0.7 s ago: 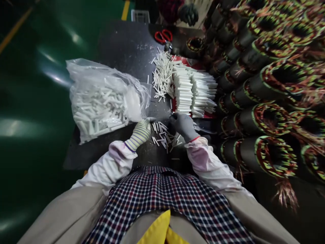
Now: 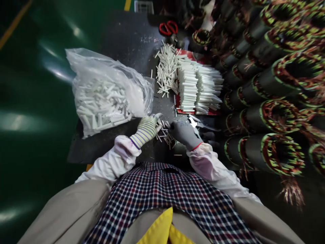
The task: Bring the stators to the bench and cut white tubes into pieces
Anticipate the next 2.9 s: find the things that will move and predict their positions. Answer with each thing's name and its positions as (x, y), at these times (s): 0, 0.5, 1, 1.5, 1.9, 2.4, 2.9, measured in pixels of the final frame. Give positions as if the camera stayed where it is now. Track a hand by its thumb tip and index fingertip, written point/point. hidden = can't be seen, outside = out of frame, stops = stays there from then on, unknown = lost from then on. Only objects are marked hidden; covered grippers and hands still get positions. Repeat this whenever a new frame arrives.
left hand: (160, 125)/(161, 114) (156, 123)/(158, 120) (156, 111)/(159, 105) (161, 114)/(159, 112) (153, 107)/(157, 100) (162, 149)/(159, 124) (163, 155)/(162, 128)
right hand: (170, 127)/(172, 128) (168, 120)/(168, 119) (177, 114)/(177, 116) (168, 100)/(167, 102) (166, 111)/(166, 111) (183, 134)/(181, 130) (179, 156)/(182, 141)

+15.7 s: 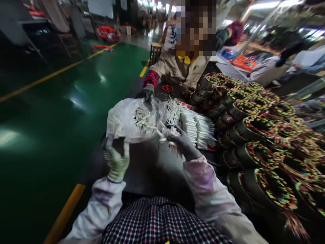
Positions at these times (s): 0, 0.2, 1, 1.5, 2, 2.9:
bundle of thick white tubes: (168, 134) (170, 149) (173, 153) (176, 155) (180, 154) (177, 155)
left hand: (129, 142)/(115, 134) (172, 164)/(158, 145) (156, 143)/(155, 140) (158, 148)/(158, 148) (166, 168)/(167, 167) (168, 157)/(167, 155)
right hand: (168, 136)/(167, 126) (168, 151)/(169, 141) (169, 154)/(171, 144) (174, 154)/(176, 143) (179, 151)/(181, 143) (183, 153)/(184, 145)

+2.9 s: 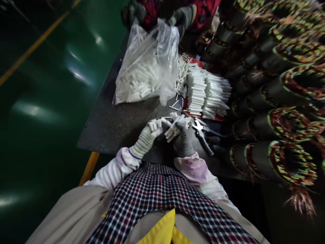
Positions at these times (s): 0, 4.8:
bundle of thick white tubes: (172, 126) (155, 138)
left hand: (161, 128)/(161, 126) (163, 145)/(154, 125)
right hand: (178, 123)/(181, 115) (162, 129)/(157, 128)

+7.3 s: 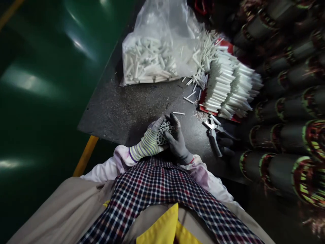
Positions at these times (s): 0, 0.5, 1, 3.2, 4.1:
bundle of thick white tubes: (164, 132) (166, 139) (175, 121) (160, 109) (161, 119)
handful of thin white tube pieces: hidden hidden hidden (180, 115) (173, 114)
left hand: (170, 145)/(165, 117) (169, 144)/(176, 129) (181, 129)/(172, 110) (158, 94)/(159, 96) (160, 104)/(162, 107)

